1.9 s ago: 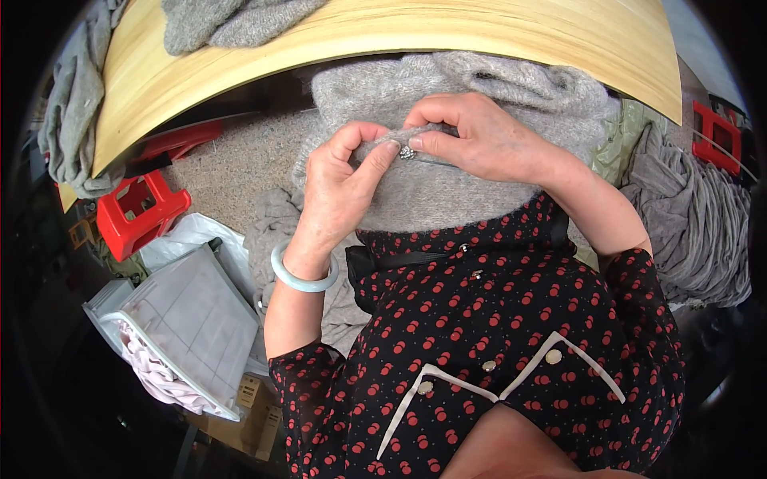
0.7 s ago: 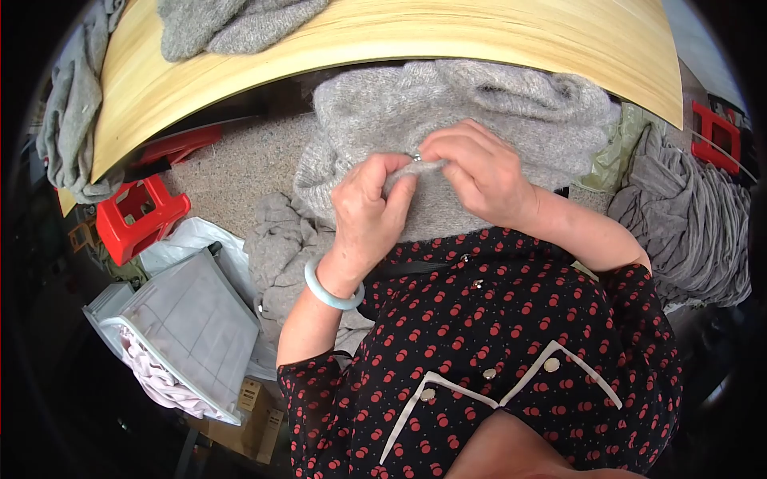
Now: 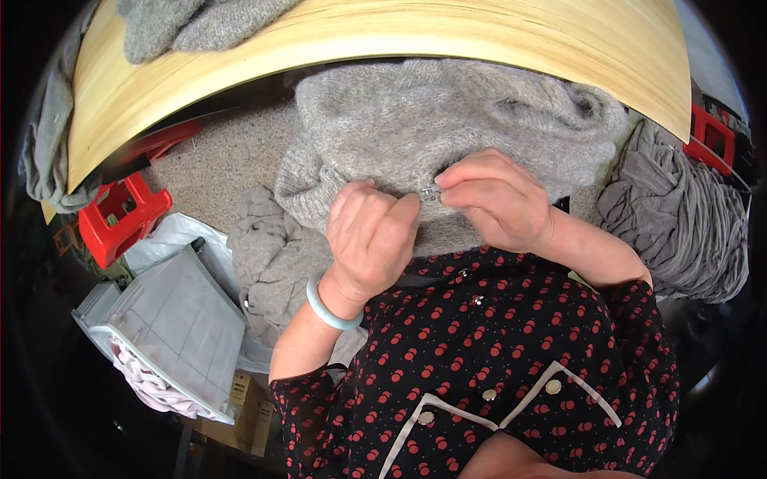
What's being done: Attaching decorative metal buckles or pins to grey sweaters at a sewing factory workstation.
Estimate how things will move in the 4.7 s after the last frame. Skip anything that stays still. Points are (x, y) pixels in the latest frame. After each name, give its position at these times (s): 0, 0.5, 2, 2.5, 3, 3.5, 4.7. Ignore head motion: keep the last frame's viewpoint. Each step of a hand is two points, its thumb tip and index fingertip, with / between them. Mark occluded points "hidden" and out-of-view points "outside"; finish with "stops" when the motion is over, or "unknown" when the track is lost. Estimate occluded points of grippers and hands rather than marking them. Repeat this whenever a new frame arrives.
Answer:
silver rhinestone button: (428, 194) (427, 189) hidden (417, 175) (419, 180) (414, 167) (422, 175)
left hand: (406, 213)/(415, 199) (409, 216)/(421, 202) (409, 178)/(405, 169) (419, 207)/(424, 201) (415, 196)/(416, 167) (415, 180)/(415, 160) (414, 183)/(417, 170)
right hand: (457, 192)/(451, 193) (458, 189)/(445, 184) (441, 170)/(429, 157) (450, 179)/(436, 167) (450, 183)/(438, 174) (459, 183)/(446, 173) (443, 173)/(443, 169)

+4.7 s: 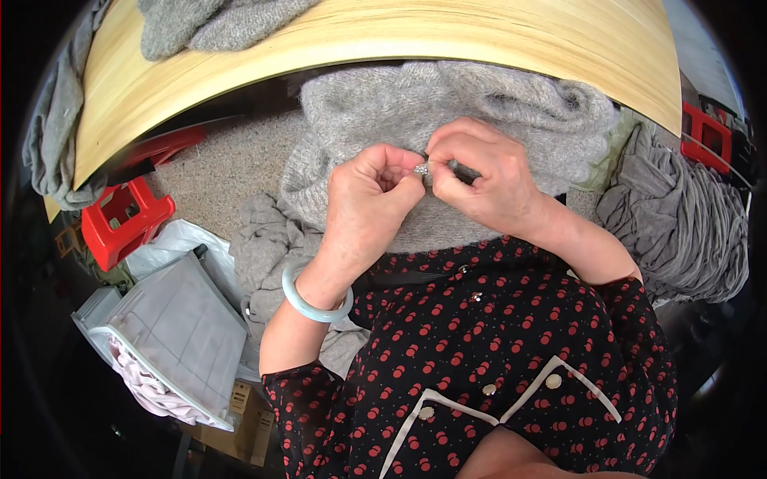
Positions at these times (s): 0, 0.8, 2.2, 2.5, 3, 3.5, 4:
silver rhinestone button: (422, 170) (417, 162) (411, 162) (412, 163) (411, 159) (410, 165) (406, 156)
wire loop tool with black tip: (463, 172) (457, 154) (427, 170) stops
left hand: (415, 178)/(418, 166) (408, 174)/(390, 132) (414, 186)/(400, 178) (404, 170)/(385, 153) (413, 164)/(408, 160) (410, 167)/(410, 162) (420, 179)/(385, 158)
right hand: (442, 168)/(442, 163) (442, 155)/(441, 152) (445, 189)/(454, 173) (447, 186)/(451, 180) (439, 183)/(443, 182) (440, 183)/(444, 180) (442, 181)/(448, 176)

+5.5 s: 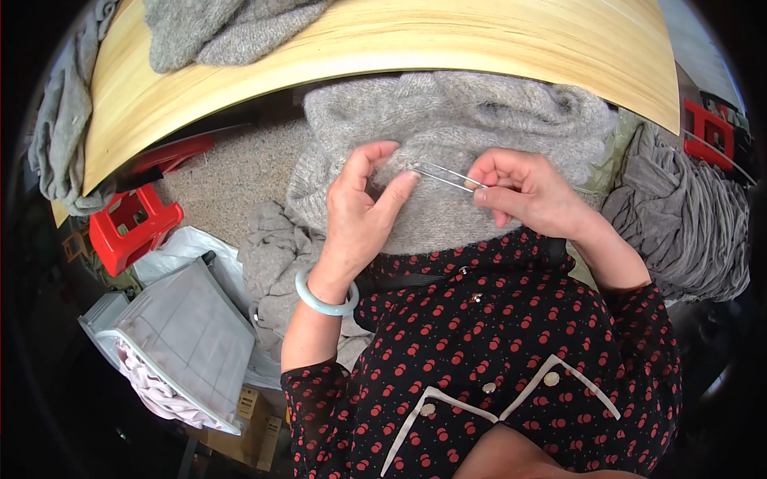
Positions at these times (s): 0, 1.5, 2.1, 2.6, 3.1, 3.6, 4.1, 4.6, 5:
silver rhinestone button: (407, 164) (407, 164) (407, 164) (407, 164) (407, 164) (407, 164) (415, 174) (428, 194) (426, 204)
wire loop tool with black tip: (461, 182) (452, 179) (450, 178) (460, 190) (454, 174) (424, 179) (408, 176) (413, 194) (412, 205)
left hand: (404, 171)/(390, 156) (384, 180)/(383, 171) (393, 171)/(386, 161) (403, 180)/(398, 168) (393, 170)/(387, 158) (404, 190)/(394, 178) (378, 158)/(384, 156) (384, 175)/(385, 161) (387, 196)/(388, 180)
right hand: (478, 196)/(472, 189) (474, 185)/(468, 179) (468, 193)/(457, 190) (471, 188)/(465, 198) (465, 178)/(455, 180) (443, 189)/(443, 190) (445, 183)/(437, 173) (446, 184)/(431, 180) (435, 212)/(413, 204)

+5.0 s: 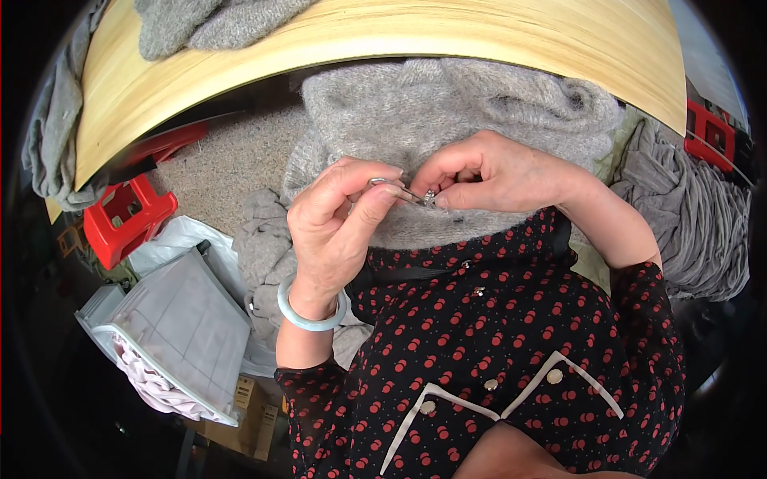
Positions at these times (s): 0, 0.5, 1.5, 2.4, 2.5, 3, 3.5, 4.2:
fuzzy grey knit sweater: (434, 139) (434, 156) (442, 138) (450, 148) (443, 150) (458, 159) (454, 148) (447, 148)
silver rhinestone button: (430, 196) (406, 142) (407, 129) hidden hidden hidden hidden hidden
wire loop tool with black tip: (417, 199) (421, 168) (411, 144) (424, 145) (396, 136) (415, 152) (436, 137) (458, 146)
left hand: (390, 189)/(392, 172) (387, 149)/(388, 125) (372, 122)/(384, 129) (397, 135)/(382, 126) (387, 127)/(379, 121) (385, 117)/(391, 118) (375, 96)/(378, 106) (381, 125)/(370, 121)
right hand: (440, 206)/(417, 196) (417, 148)/(400, 135) (453, 179)/(450, 160) (421, 127)/(413, 102) (436, 135)/(434, 102) (405, 151)/(412, 124) (458, 145)/(447, 137) (479, 150)/(455, 132)

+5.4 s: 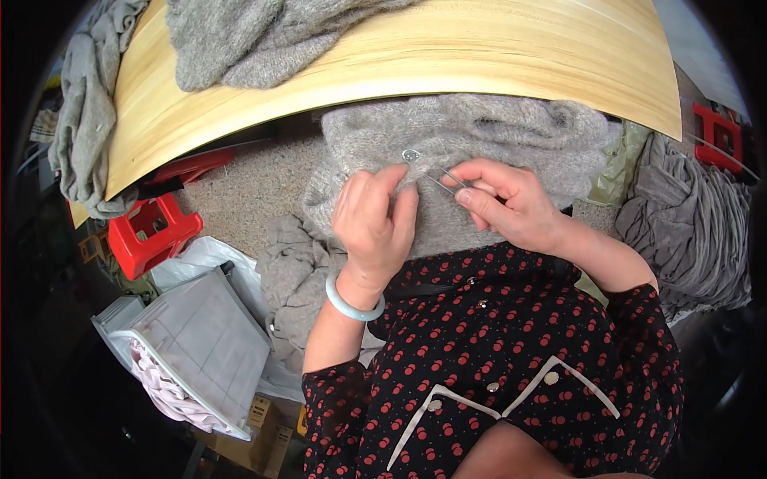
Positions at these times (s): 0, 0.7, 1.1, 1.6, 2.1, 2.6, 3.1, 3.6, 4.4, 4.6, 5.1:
silver rhinestone button: (410, 156) (417, 180) (422, 178) (415, 173) (419, 174) (423, 171) (429, 182) (439, 188) (427, 170) (414, 160) (414, 160)
wire loop tool with black tip: (451, 182) (451, 197) (455, 196) (453, 194) (455, 192) (456, 190) (454, 189) (463, 200) (462, 199) (464, 194) (453, 184)
left hand: (402, 183)/(397, 168) (406, 181)/(421, 174) (408, 177)/(416, 160) (406, 175)/(408, 152) (412, 181)/(417, 162) (409, 177)/(420, 161) (427, 178)/(425, 167) (424, 184)/(412, 166) (421, 187)/(413, 176) (421, 187)/(416, 175) (406, 186)/(405, 176)
right hand: (462, 197)/(445, 183) (462, 208)/(458, 197) (466, 206)/(460, 198) (464, 206)/(461, 196) (463, 202)/(463, 195) (461, 197)/(463, 194) (461, 199)/(466, 195) (472, 207)/(466, 206) (474, 209)/(464, 203) (473, 203)/(461, 198) (460, 193)/(445, 188)

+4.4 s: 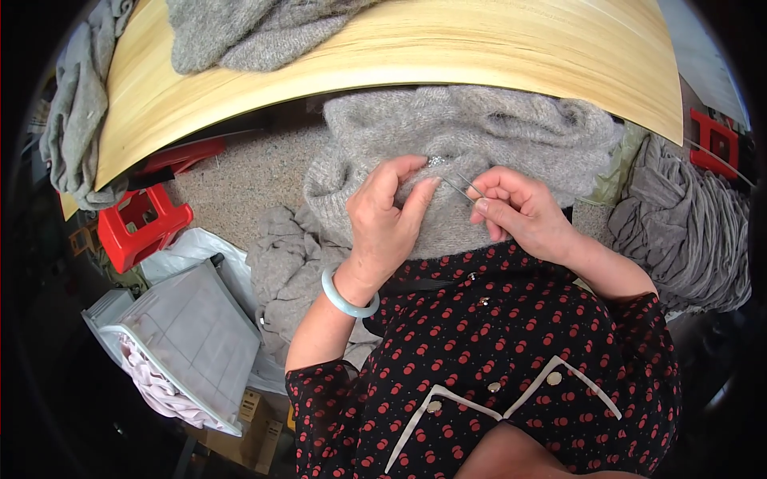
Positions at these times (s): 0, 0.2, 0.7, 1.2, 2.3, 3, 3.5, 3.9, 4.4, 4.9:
fuzzy grey knit sweater: (451, 156) (451, 156) (450, 153) (451, 156) (451, 156) (453, 152) (457, 162) (470, 166) stops
silver rhinestone button: (436, 160) (424, 150) (424, 150) (424, 150) (427, 165) (421, 152) (434, 138) (441, 122) (448, 102) hidden
wire loop tool with black tip: (467, 193) (471, 187) (459, 177) (465, 179) (462, 183) (452, 181) (460, 161) (455, 142) (471, 132) (463, 135)
left hand: (426, 179)/(418, 167) (426, 179)/(422, 166) (411, 177)/(411, 166) (408, 163)/(408, 158) (402, 181)/(412, 161) (409, 179)/(412, 159) (417, 175)/(425, 144) (429, 146)/(435, 132) (433, 126)/(423, 104) (422, 123)/(425, 113)
right hand: (480, 203)/(469, 197) (479, 197)/(467, 191) (466, 186)/(450, 181) (474, 188)/(456, 181) (475, 187)/(457, 183) (459, 186)/(447, 185) (470, 174)/(457, 167) (465, 157)/(452, 147) (483, 150)/(461, 138) (476, 152)/(456, 142)

